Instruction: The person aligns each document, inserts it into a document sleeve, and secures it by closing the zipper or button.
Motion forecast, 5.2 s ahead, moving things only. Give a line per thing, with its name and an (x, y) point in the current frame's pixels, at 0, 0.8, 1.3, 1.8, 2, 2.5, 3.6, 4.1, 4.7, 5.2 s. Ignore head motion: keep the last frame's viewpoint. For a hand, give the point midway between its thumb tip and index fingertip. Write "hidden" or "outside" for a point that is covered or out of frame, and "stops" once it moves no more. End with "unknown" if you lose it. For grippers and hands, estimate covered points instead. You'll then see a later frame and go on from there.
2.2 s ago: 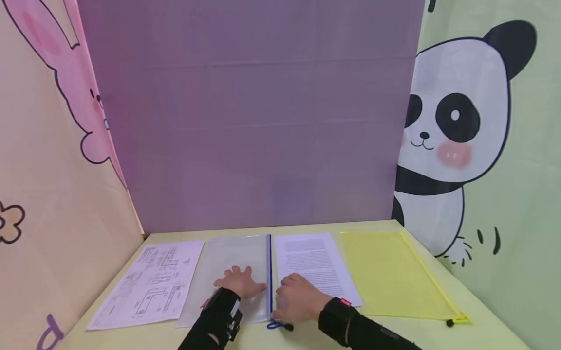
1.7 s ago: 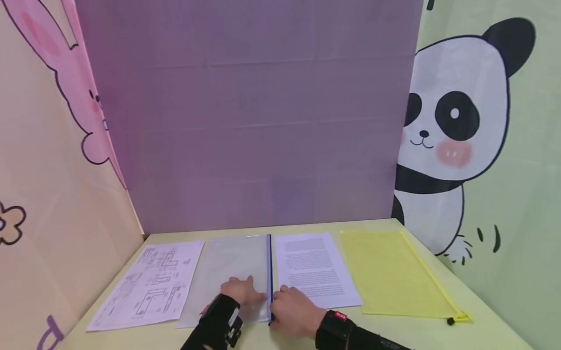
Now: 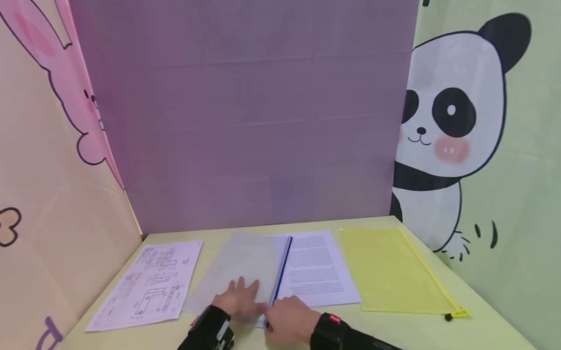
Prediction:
clear document sleeve with blue zipper: (243, 275) (265, 277) (265, 277) (265, 277) (265, 277) (265, 277) (265, 277) (268, 278) (268, 278) (272, 280)
left hand: (263, 294) (269, 305) stops
right hand: (274, 330) (273, 340) (273, 337) (276, 334) (278, 329) (277, 330) (283, 321) (280, 323) (284, 318) (285, 321)

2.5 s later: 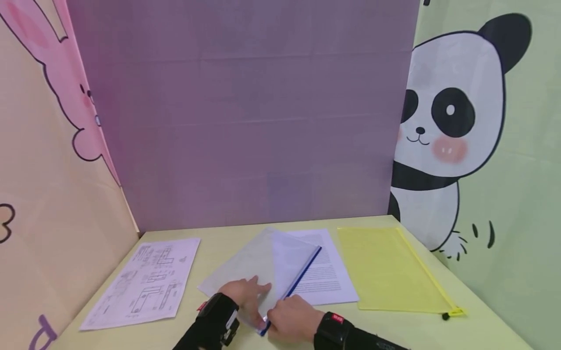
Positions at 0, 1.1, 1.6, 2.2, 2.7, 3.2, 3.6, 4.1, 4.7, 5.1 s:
right hand: (275, 329) (281, 320) (278, 322) (282, 317) (283, 319) (286, 316) (288, 314) (289, 314) (292, 310) (297, 306)

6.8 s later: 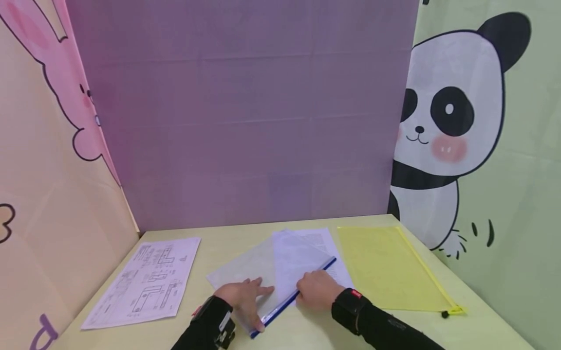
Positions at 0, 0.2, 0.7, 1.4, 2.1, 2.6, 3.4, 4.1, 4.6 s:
right hand: (305, 296) (308, 294) (308, 294) (313, 289) (317, 286) (319, 283) (322, 280) (326, 274) (327, 273)

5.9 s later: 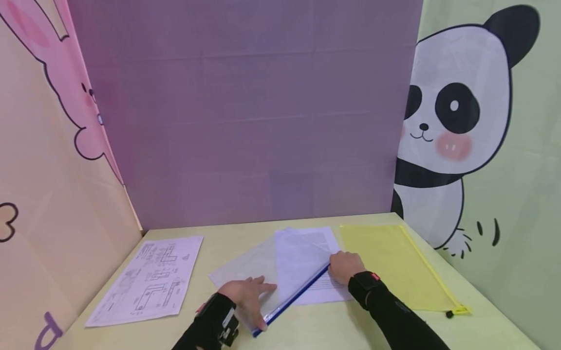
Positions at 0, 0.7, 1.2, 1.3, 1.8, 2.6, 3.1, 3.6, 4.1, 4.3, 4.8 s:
clear document sleeve with blue zipper: (273, 276) (274, 276) (274, 276) (275, 276) (275, 276) (267, 276) (246, 268) (239, 269) stops

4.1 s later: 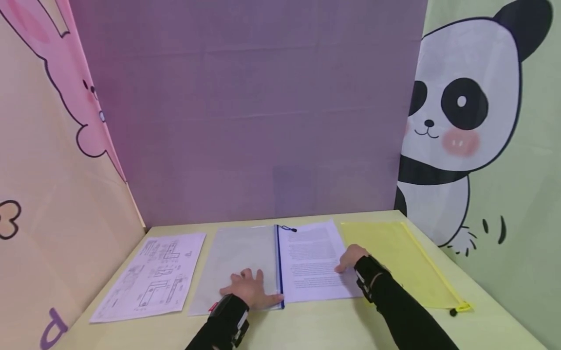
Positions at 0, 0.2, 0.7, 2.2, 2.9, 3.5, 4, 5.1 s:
white printed text document: (316, 261) (316, 260) (315, 259) (337, 261) (337, 261) (337, 260) (337, 259) (334, 214)
right hand: (343, 268) (344, 265) (344, 262) (368, 262) (368, 262) (368, 263) (367, 257) (357, 223)

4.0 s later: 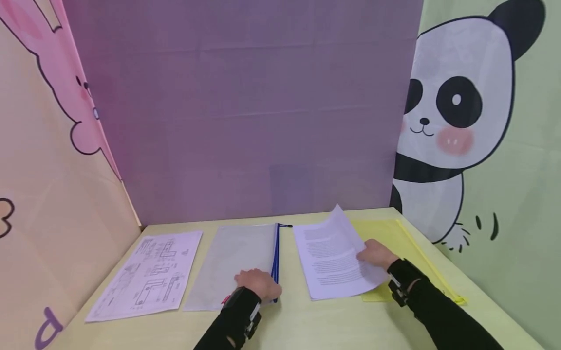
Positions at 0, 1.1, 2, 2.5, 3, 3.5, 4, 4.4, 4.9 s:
white printed text document: (334, 257) (331, 212) (310, 241) (308, 258) (299, 258) (294, 259) stops
right hand: (363, 254) (353, 221) (333, 248) (329, 262) (323, 260) (317, 261) (312, 263) (320, 273) (323, 275)

